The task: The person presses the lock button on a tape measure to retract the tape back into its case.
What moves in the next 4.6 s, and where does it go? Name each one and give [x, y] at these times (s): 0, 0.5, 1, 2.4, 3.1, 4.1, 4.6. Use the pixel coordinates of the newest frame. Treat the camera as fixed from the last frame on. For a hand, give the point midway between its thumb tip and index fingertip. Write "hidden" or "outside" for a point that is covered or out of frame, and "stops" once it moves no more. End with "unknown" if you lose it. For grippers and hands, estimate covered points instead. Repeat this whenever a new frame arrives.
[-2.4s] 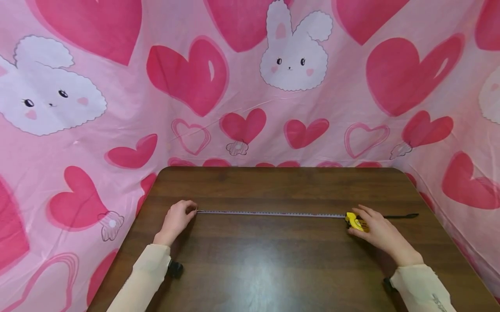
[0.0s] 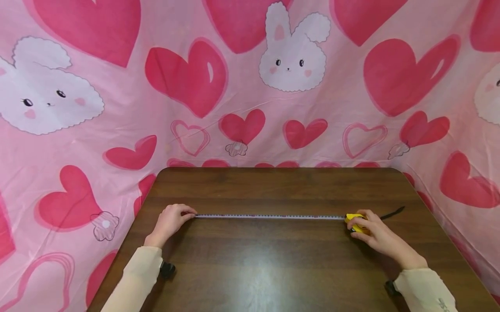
yellow tape measure: [356, 223] [354, 223] [352, 224] [339, 222] [333, 223] [324, 221] [321, 220]
left hand: [193, 217] [192, 216] [196, 216] [208, 215] [213, 216] [222, 213] [227, 211]
right hand: [353, 235] [351, 224] [349, 226] [335, 223] [329, 223] [320, 222] [318, 221]

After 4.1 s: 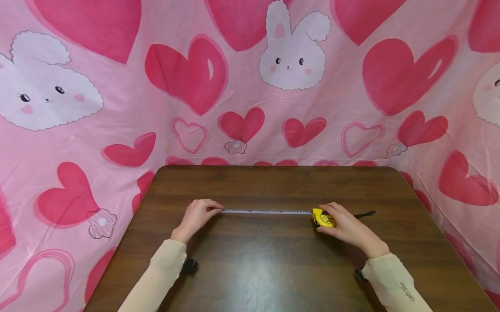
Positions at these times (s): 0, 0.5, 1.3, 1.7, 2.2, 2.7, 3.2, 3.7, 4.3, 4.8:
yellow tape measure: [323, 218] [320, 218] [315, 218] [313, 218] [308, 217] [302, 217] [298, 218] [295, 219] [292, 221] [289, 223]
left hand: [221, 211] [227, 210] [237, 210] [242, 210] [247, 210] [251, 211] [256, 213] [260, 214] [267, 217] [273, 218]
right hand: [320, 220] [317, 219] [311, 220] [309, 220] [304, 219] [298, 219] [293, 220] [290, 222] [286, 224] [284, 226]

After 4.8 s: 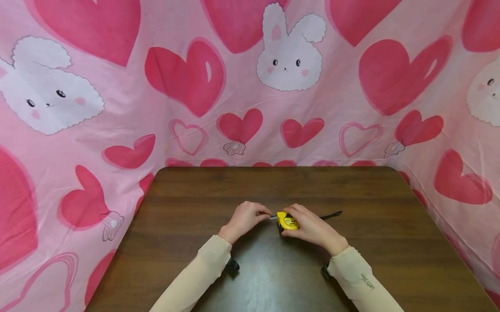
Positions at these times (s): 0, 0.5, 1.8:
yellow tape measure: [287, 222] [286, 222] [305, 222]
left hand: [271, 218] [275, 218] [255, 218]
right hand: [282, 226] [281, 226] [300, 225]

